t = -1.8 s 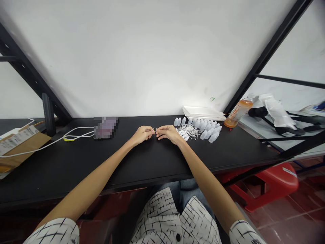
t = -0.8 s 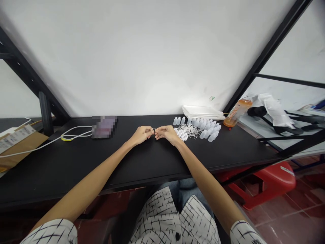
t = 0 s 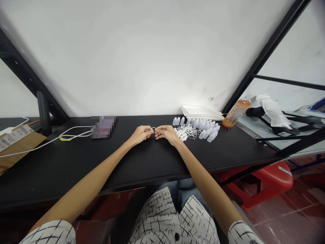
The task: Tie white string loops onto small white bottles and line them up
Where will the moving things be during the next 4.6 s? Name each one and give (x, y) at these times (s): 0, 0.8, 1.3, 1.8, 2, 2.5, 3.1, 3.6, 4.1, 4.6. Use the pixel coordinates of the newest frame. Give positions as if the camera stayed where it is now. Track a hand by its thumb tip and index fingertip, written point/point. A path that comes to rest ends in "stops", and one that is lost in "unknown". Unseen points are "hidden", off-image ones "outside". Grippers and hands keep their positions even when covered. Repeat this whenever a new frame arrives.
left hand: (154, 132)/(152, 135) (154, 131)/(152, 135) (154, 131)/(153, 133) (152, 131)/(154, 130) (152, 132)/(154, 131) (152, 132)/(154, 131) (151, 134)/(154, 133) (153, 135)/(155, 136) (152, 132)/(154, 129) (149, 130)/(149, 128)
right hand: (153, 130)/(156, 131) (154, 130)/(155, 129) (157, 128)/(157, 127) (157, 129)/(157, 125) (157, 130)/(157, 125) (157, 130)/(156, 126) (156, 133)/(155, 129) (156, 134)/(154, 130) (158, 127)/(158, 127) (160, 125)/(157, 123)

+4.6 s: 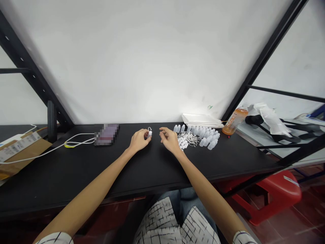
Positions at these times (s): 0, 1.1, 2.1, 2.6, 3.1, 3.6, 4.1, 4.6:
small white bottle with string loop: (150, 135) (138, 130) stops
small white bottle: (175, 129) (175, 129) (157, 135) (155, 138) (156, 140) stops
white string loop: hidden hidden hidden hidden hidden (188, 129) (177, 127) (159, 137)
left hand: (150, 137)/(150, 135) (151, 133)/(152, 127) (159, 135)/(161, 135) (158, 137)/(159, 137) (159, 139)/(159, 138) (159, 138)/(159, 139) (161, 136)/(162, 139) (158, 137)/(160, 140)
right hand: (161, 133)/(158, 130) (176, 125)/(177, 124) (158, 132)/(160, 134) (188, 122)/(186, 123) (190, 133)/(188, 133) (190, 130)/(188, 130) (178, 127)/(177, 127) (162, 138)/(160, 139)

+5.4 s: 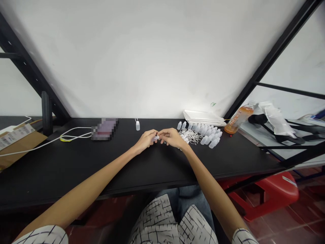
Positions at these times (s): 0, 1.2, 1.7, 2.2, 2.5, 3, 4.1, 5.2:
small white bottle: (156, 138) (154, 139) (155, 137) (157, 134) (158, 132) (159, 134) (158, 136) (159, 133)
white string loop: (158, 137) hidden hidden (161, 133) (163, 130) (164, 133) (164, 142) (163, 133)
left hand: (158, 132)/(159, 137) (157, 128)/(160, 135) (155, 129)/(160, 132) (157, 134)/(161, 123) (157, 132)/(162, 130) (158, 135)/(164, 135) (159, 137)/(162, 137) (158, 133)/(163, 131)
right hand: (159, 137)/(156, 137) (159, 140)/(152, 137) (158, 139)/(157, 136) (157, 135)/(158, 133) (160, 131)/(161, 129) (162, 135)/(164, 133) (160, 136)/(161, 135) (163, 132)/(163, 132)

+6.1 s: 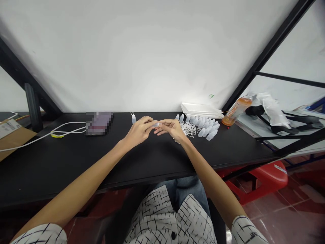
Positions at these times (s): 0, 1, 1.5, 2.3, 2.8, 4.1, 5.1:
small white bottle: (156, 125) (146, 125) (147, 126) (147, 125) (146, 125) (147, 130) (154, 128)
white string loop: (160, 125) (151, 115) (157, 126) (154, 118) (156, 122) hidden hidden
small white bottle cap: hidden (169, 127) (168, 128) (166, 130) (163, 131) (148, 129) (157, 127)
left hand: (153, 126)/(159, 124) (147, 118)/(150, 121) (155, 122)/(146, 129) (159, 127)/(152, 124) (155, 121)/(143, 129) (149, 130)/(146, 134) (156, 129)/(158, 128)
right hand: (158, 125)/(156, 125) (185, 116)/(184, 118) (168, 125)/(168, 127) (167, 126)/(164, 128) (162, 128)/(161, 128) (151, 128)/(150, 128) (158, 122)/(161, 131)

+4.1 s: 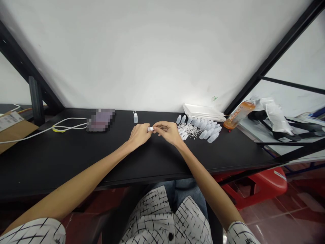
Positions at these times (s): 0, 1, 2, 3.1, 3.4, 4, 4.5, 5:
small white bottle: (148, 129) (156, 128) (157, 127) (159, 130) (158, 130) (158, 129) (158, 126) (154, 123)
small white bottle cap: (151, 129) (160, 126) (160, 126) (162, 129) (161, 129) (160, 127) (161, 123) (158, 119)
left hand: (151, 129)/(147, 133) (158, 129)/(160, 128) (158, 129)/(161, 125) (162, 131)/(162, 135) (161, 131)/(162, 132) (160, 130)/(159, 132) (161, 126)/(162, 128) (155, 120)/(159, 125)
right hand: (153, 128)/(153, 128) (161, 122)/(163, 131) (160, 123)/(164, 130) (160, 123)/(169, 133) (160, 123)/(168, 134) (159, 123)/(167, 133) (167, 116)/(165, 125) (162, 122)/(162, 122)

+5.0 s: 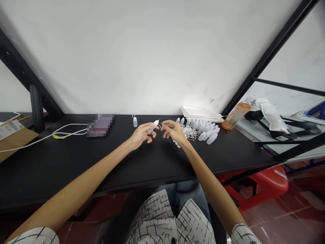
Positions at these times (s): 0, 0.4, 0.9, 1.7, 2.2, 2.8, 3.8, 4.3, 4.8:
small white bottle cap: (156, 123) (159, 127) (157, 128) (157, 129) (157, 129) stops
left hand: (154, 123)/(158, 128) (157, 128)/(157, 132) (158, 126)/(158, 132) (160, 128)/(159, 132) (160, 129)/(160, 133) (161, 130)/(160, 133) (160, 130)/(160, 133) (160, 130)/(159, 134) (159, 132)/(157, 136)
right hand: (161, 125)/(161, 125) (163, 123)/(167, 123) (164, 123)/(166, 122) (164, 123)/(163, 123) (162, 125)/(161, 126) (161, 126)/(160, 127) (161, 125)/(161, 127) (160, 127)/(160, 128) (158, 130)/(158, 131)

